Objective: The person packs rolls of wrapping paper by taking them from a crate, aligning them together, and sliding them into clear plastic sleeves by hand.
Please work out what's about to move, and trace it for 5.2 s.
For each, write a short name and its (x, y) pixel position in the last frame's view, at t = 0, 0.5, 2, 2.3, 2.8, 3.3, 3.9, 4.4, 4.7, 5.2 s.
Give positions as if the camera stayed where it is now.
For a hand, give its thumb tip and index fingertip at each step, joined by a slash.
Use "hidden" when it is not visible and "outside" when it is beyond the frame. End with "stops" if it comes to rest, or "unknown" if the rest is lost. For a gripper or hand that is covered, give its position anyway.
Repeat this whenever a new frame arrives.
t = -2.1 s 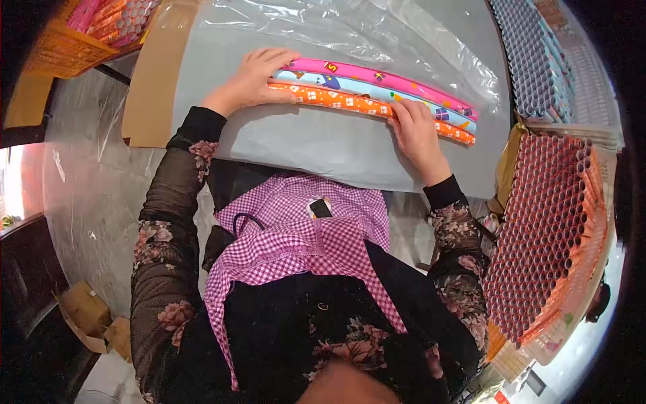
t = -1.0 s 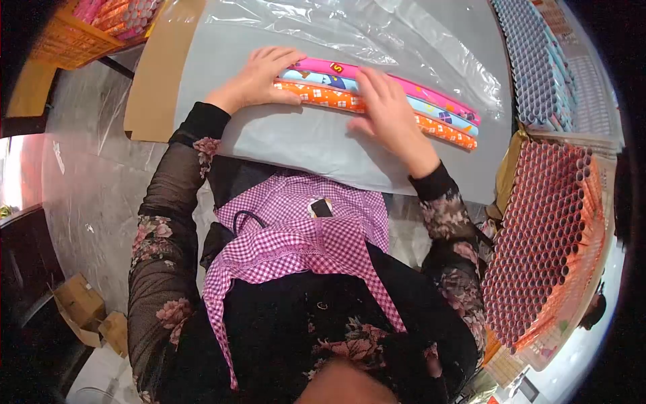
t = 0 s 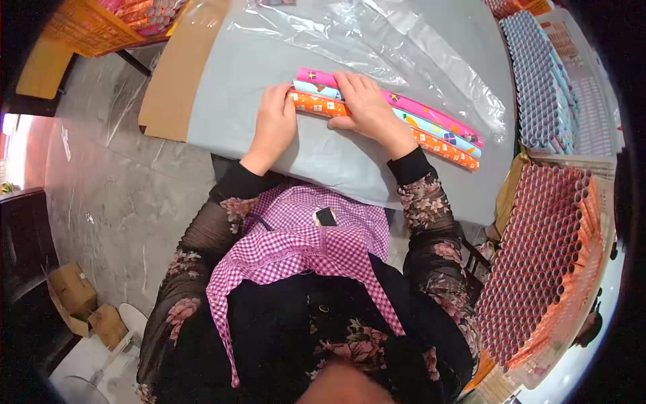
bundle of three wrapping paper rolls (pink, blue, orange): (394, 112) (399, 117) (417, 125) (413, 131) (406, 136) (406, 131) (401, 129) (405, 129) (407, 130) (422, 137)
clear plastic sleeve: (339, 48) (339, 48) (339, 48) (339, 48) (319, 47) (262, 59) (244, 67) (247, 61) (250, 63) (240, 53)
left hand: (286, 97)/(288, 84) (292, 82)/(286, 66) (320, 99)/(324, 81) (334, 86)/(332, 66) (319, 70)/(321, 60) (278, 65)/(271, 56) (321, 79)/(316, 77) (328, 85)/(326, 80) (336, 96)/(334, 84) (327, 94)/(326, 91)
right hand: (332, 126)/(336, 73) (334, 125)/(337, 72) (335, 121)/(347, 83) (336, 125)/(348, 89) (342, 136)/(352, 95) (344, 131)/(352, 96) (342, 134)/(350, 95) (343, 134)/(350, 86) (343, 132)/(350, 91) (336, 133)/(348, 100)

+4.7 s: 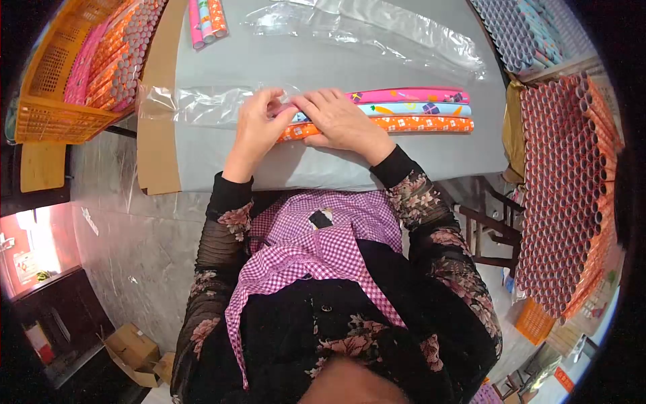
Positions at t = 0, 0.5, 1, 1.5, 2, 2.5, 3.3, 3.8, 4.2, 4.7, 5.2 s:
bundle of three wrapping paper rolls (pink, blue, orange): (370, 111) (396, 109) (387, 105) (386, 103) (381, 101) (373, 106) (371, 106) stops
clear plastic sleeve: (210, 105) (209, 99) (220, 107) (208, 108) (196, 105) (212, 91) (204, 98) (196, 103) (197, 100) (202, 90) (204, 88)
left hand: (286, 107)/(281, 96) (279, 108)/(279, 105) (278, 102)/(276, 95) (271, 97)/(263, 97) (247, 85)/(243, 84) (255, 85)/(255, 83) (243, 92)/(239, 88) (244, 104)/(242, 99) (250, 105)/(248, 90) (269, 106)/(263, 86) (278, 107)/(258, 85)
right hand: (309, 138)/(297, 97) (303, 141)/(300, 106) (299, 140)/(294, 100) (300, 138)/(300, 103) (298, 138)/(296, 105) (312, 126)/(303, 94) (314, 126)/(304, 92) (315, 125)/(304, 91) (315, 128)/(303, 91) (313, 128)/(301, 91) (311, 134)/(297, 90)

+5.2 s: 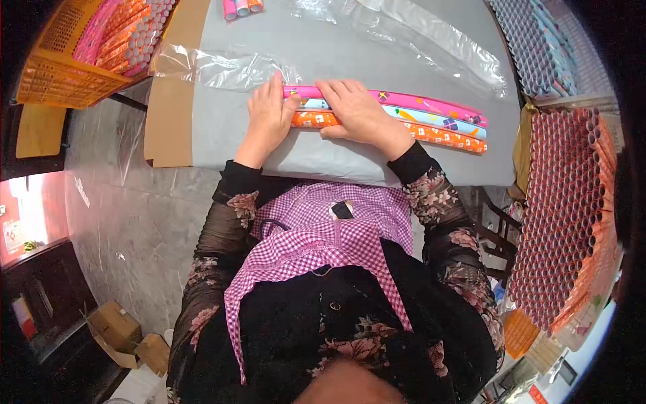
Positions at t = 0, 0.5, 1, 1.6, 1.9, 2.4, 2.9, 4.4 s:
clear plastic sleeve: (222, 69) (222, 69) (223, 66) (234, 68) (230, 65) (228, 66) (227, 71) (229, 80)
left hand: (297, 98)/(278, 73) (281, 84)/(278, 79) (276, 85)/(275, 78) (295, 90)/(295, 85) (278, 75)/(276, 71) (272, 77)/(269, 76) (275, 88)/(275, 84) (297, 93)/(295, 91)
right hand: (327, 129)/(319, 83) (330, 124)/(316, 86) (334, 130)/(314, 89) (329, 131)/(313, 90) (330, 131)/(316, 95) (334, 126)/(319, 87) (340, 111)/(326, 79) (331, 103)/(322, 76)

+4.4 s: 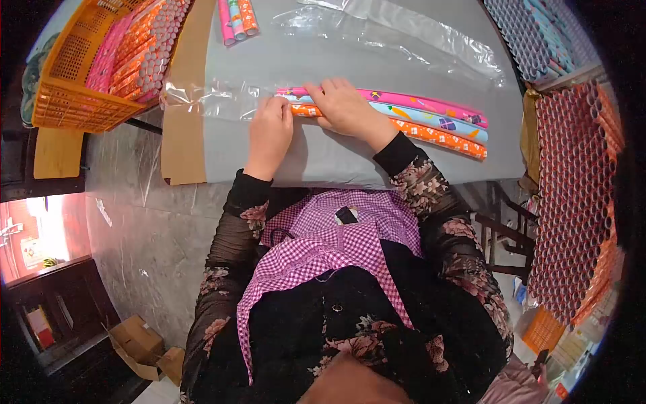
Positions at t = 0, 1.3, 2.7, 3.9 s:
bundle of three wrapping paper rolls (pink, blue, orange): (387, 110) (387, 110) (362, 110) (354, 108)
left hand: (287, 106)/(285, 104) (303, 114)/(290, 82) (293, 113)/(282, 107) (289, 120)/(280, 121)
right hand: (321, 112)/(309, 87) (305, 111)/(300, 80) (430, 143)/(429, 108) (428, 148)/(428, 113)

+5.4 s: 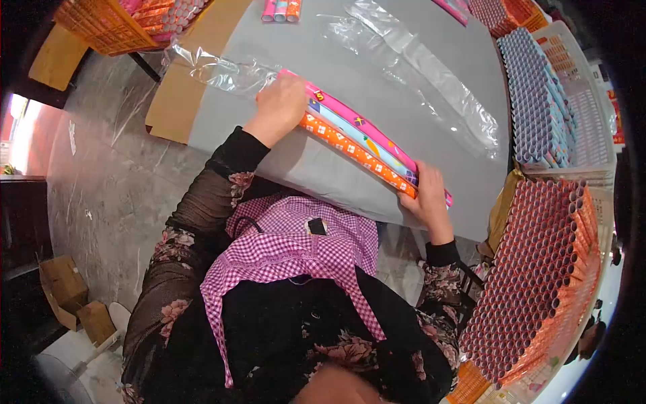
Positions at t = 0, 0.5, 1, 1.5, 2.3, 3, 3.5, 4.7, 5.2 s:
bundle of three wrapping paper rolls (pink, blue, orange): (358, 136) (356, 135) (357, 135) (325, 121) (316, 107) (324, 113) (307, 108) (283, 107) (294, 109)
clear plastic sleeve: (230, 74) (228, 73) (231, 73) (246, 82) (257, 72) (278, 83) (256, 74) (289, 112) (305, 116)
left hand: (300, 92)/(294, 90) (307, 89)/(298, 87) (305, 89)/(299, 90) (339, 117)/(328, 117) (348, 143)/(343, 136) (340, 135)/(340, 131) (361, 156)/(362, 147) (401, 214)/(395, 210) (358, 180)/(364, 157)
right hand: (405, 191)/(416, 161) (405, 191)/(417, 160) (406, 190)/(417, 160) (377, 177)/(389, 145) (354, 149)/(367, 119) (414, 187)/(425, 167) (432, 190)/(416, 170) (423, 180)/(383, 158) (409, 175)/(391, 159)

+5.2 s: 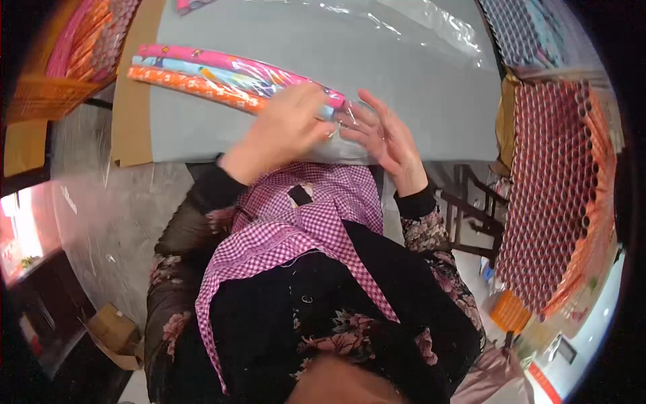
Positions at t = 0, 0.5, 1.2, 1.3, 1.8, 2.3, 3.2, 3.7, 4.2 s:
bundle of three wrapping paper rolls (pink, blue, orange): (234, 81) (225, 79) (215, 72) (216, 71) (229, 62) (243, 55) (222, 61) (229, 60) (238, 58)
clear plastic sleeve: (244, 83) (236, 83) (232, 78) (231, 76) (256, 66) (273, 60) (253, 66) (247, 60) (255, 63)
left hand: (326, 127)/(324, 101) (270, 128)/(281, 68) (279, 123)/(286, 64) (279, 120)/(289, 62) (280, 97)/(283, 41) (289, 95)/(290, 40) (286, 94)/(284, 40) (289, 96)/(288, 42) (288, 99)/(291, 41)
right hand: (384, 105)/(361, 94) (393, 108)/(369, 91) (398, 91)/(372, 90) (393, 90)/(370, 87) (397, 69)/(394, 62) (420, 94)/(413, 87) (404, 96)/(406, 96) (381, 84)/(366, 78) (367, 72)/(360, 85)

